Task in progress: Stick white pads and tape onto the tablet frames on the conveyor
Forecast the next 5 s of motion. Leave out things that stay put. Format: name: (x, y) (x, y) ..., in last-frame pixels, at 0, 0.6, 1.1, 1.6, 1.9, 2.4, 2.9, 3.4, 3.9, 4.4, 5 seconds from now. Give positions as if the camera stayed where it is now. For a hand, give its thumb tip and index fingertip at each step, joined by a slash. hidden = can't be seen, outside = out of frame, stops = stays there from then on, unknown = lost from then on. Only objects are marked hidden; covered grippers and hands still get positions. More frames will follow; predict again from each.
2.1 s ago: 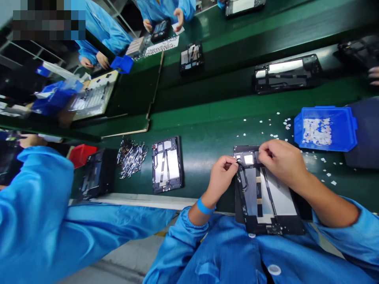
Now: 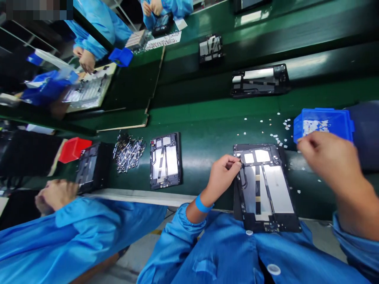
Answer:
small strip of tape: hidden hidden hidden hidden hidden hidden hidden outside (251, 174) (236, 158) hidden
left hand: (238, 163)/(240, 163) (231, 162)/(236, 156) (231, 162)/(237, 156) (232, 162)/(238, 156) (229, 157)/(239, 155) (232, 159)/(238, 155) (232, 157)/(239, 153) (236, 160)/(242, 157) (253, 175)/(250, 173) (229, 168)/(231, 170) (233, 164)/(234, 165)
right hand: (299, 143)/(297, 147) (244, 152)/(246, 159) (243, 152)/(248, 158) (250, 158)/(244, 156) (253, 164)/(240, 160) (253, 160)/(242, 156) (374, 184)/(367, 182) outside (255, 177)/(250, 181) (257, 160)/(244, 154) (259, 162)/(242, 153)

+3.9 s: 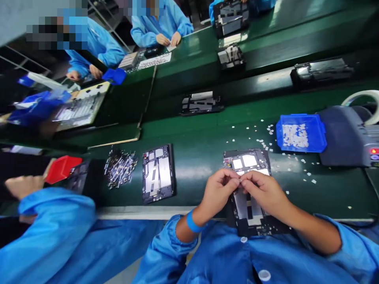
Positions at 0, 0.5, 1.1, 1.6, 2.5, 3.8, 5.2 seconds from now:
small strip of tape: (240, 179) (226, 165) hidden hidden hidden hidden hidden
left hand: (241, 180)/(239, 178) (220, 175)/(221, 177) (223, 171)/(225, 172) (224, 172)/(225, 172) (228, 172)/(230, 170) (230, 158)/(231, 162) (227, 170)/(232, 161)
right hand: (243, 182)/(239, 186) (246, 166)/(234, 161) (248, 167)/(232, 160) (248, 153)/(236, 147) (245, 164)/(234, 160) (244, 161)/(234, 158) (245, 160)/(237, 158)

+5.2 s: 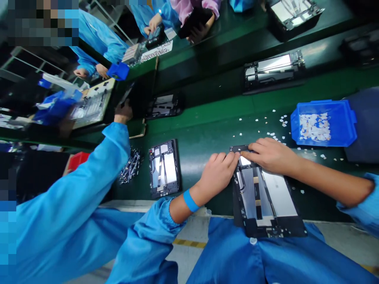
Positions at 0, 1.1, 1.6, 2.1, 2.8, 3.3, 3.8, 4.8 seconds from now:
black and silver tablet frame: (264, 191) (149, 178) (153, 178) (148, 177) stops
black and silver tablet frame: (164, 106) (164, 106) (132, 96) (124, 134) (235, 157) (248, 172) (256, 182) (257, 182)
left hand: (233, 167)/(238, 157) (132, 174)/(132, 166) (138, 174)/(135, 171) (149, 160)/(160, 151) (224, 169)/(224, 151) unknown
right hand: (253, 156)/(243, 154) (182, 115)/(185, 116) (152, 100)/(158, 103) (172, 151)/(170, 139) unknown

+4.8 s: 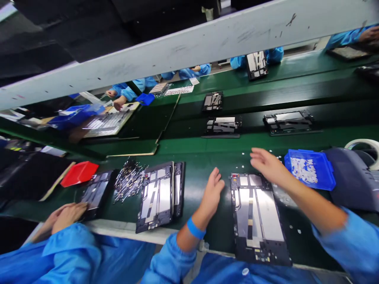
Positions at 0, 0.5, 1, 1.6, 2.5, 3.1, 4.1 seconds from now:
black and silver tablet frame: (223, 125) (213, 124) (235, 162) (263, 228) (262, 221) stops
left hand: (224, 181)/(218, 168) (212, 131)/(212, 134) (220, 168)/(222, 161) (233, 211)/(234, 196) (235, 191)/(237, 186) (238, 193)/(241, 192) (235, 192)/(234, 195)
right hand: (251, 161)/(252, 151) (221, 125)/(223, 127) (261, 164)/(261, 152) (284, 230)/(284, 206) (242, 190)/(243, 193) stops

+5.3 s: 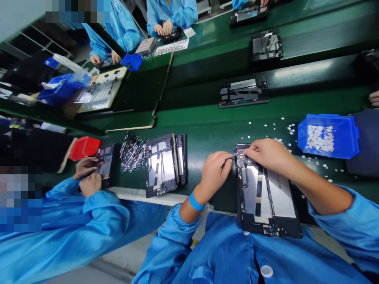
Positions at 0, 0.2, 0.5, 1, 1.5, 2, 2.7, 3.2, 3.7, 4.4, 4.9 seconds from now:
left hand: (229, 160)/(234, 157) (234, 161)/(239, 153) (232, 161)/(240, 153) (234, 161)/(241, 154) (233, 158)/(240, 154) (229, 163)/(240, 155) (236, 168)/(240, 158) (233, 182)/(235, 175) (228, 187)/(231, 181) (273, 199)/(279, 194) (229, 177)/(231, 173)
right hand: (247, 151)/(251, 158) (249, 150)/(251, 157) (247, 151)/(252, 158) (248, 151)/(251, 157) (256, 163)/(244, 159) (274, 167)/(264, 163) outside outside outside (364, 156)/(354, 160) outside

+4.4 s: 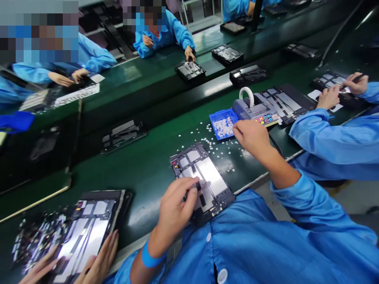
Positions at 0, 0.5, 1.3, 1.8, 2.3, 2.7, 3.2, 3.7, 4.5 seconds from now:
small strip of tape: hidden hidden (252, 140) (181, 176) (173, 167) (177, 166) hidden hidden hidden
left hand: (192, 188)/(198, 181) (162, 192)/(166, 187) (174, 187)/(179, 181) (176, 175)/(177, 178) (167, 172)/(169, 174) (174, 176)/(176, 177) (170, 176)/(174, 176) (175, 164)/(175, 167) (174, 164)/(175, 167)
right hand: (233, 130)/(233, 134) (258, 130)/(259, 132) (251, 142)/(253, 146) (185, 177)/(183, 179) (189, 160)/(181, 161) stops

